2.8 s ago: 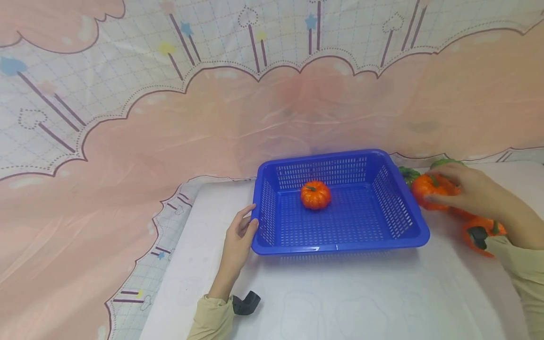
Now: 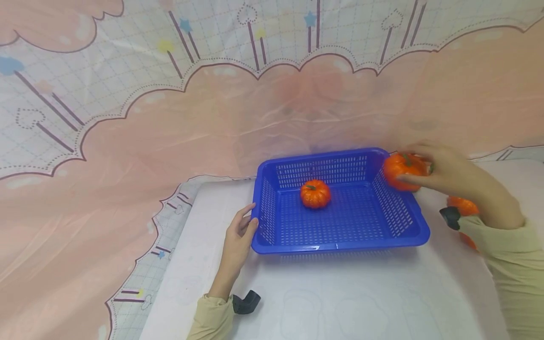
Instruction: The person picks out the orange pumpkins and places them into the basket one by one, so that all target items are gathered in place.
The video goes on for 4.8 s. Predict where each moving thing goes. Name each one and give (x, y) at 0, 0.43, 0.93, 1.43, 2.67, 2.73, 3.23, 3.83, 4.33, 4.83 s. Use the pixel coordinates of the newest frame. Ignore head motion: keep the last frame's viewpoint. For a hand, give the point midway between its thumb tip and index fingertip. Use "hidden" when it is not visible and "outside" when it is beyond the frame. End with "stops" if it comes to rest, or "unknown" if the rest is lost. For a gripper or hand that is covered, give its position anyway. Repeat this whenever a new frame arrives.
orange pumpkin: (405, 172) (395, 170) (384, 172) (378, 174) (363, 179) (362, 179) (361, 180) (355, 181) (351, 183) (349, 184)
right hand: (391, 169) (383, 168) (371, 170) (366, 171) (352, 177) (351, 177) (348, 178) (341, 178) (337, 179) (335, 181)

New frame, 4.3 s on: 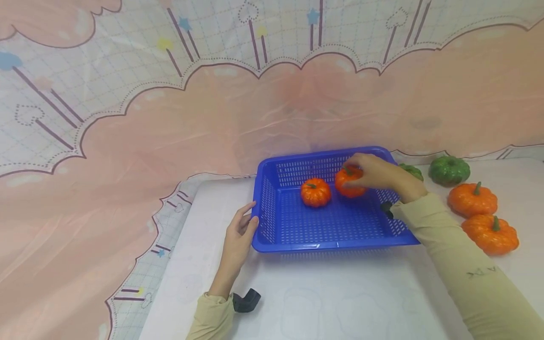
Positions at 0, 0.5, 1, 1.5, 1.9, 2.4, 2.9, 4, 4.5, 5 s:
right hand: (337, 178) (336, 180) (333, 182) (332, 183) (332, 183) (332, 181) (333, 179) (344, 179) (352, 182) (362, 183)

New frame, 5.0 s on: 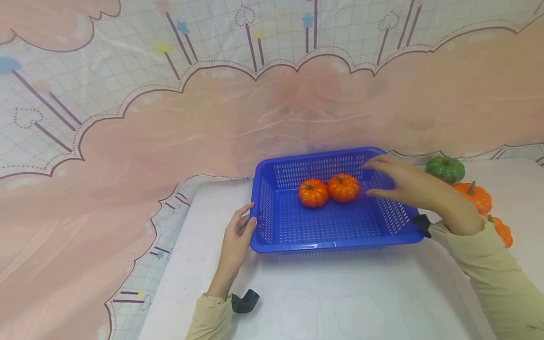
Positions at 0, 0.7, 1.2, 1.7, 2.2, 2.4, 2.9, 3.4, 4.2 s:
right hand: (358, 183) (373, 187) (388, 193) (397, 197) (406, 198) (414, 199) (426, 205) (439, 213) (449, 222)

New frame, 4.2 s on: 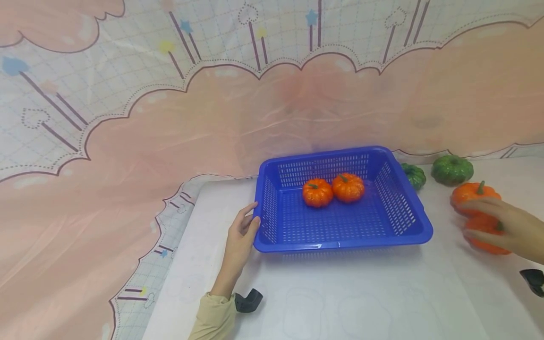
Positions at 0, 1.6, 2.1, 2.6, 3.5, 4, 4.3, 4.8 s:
orange pumpkin: (490, 234) hidden hidden hidden (469, 210) (456, 197) (449, 193) (442, 191)

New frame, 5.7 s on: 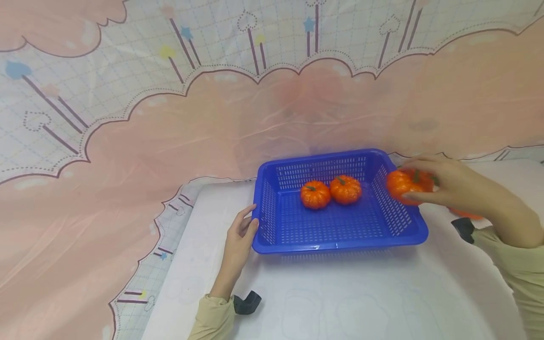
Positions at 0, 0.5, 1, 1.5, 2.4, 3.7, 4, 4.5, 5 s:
orange pumpkin: (410, 185) (397, 185) (384, 187) (372, 190) (354, 196) (339, 206) (335, 207) (331, 210) (328, 214)
right hand: (395, 185) (383, 186) (368, 189) (356, 192) (341, 196) (324, 206) (320, 208) (316, 212) (314, 214)

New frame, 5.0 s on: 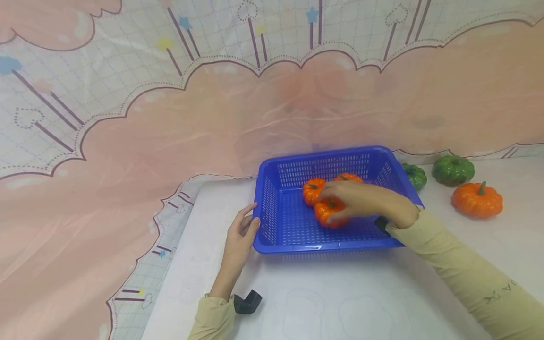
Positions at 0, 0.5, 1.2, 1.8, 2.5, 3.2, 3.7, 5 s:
orange pumpkin: (332, 212) (328, 216) stops
right hand: (317, 212) (313, 216) (309, 218) (310, 217) (312, 216) (324, 208) (336, 201) (364, 194)

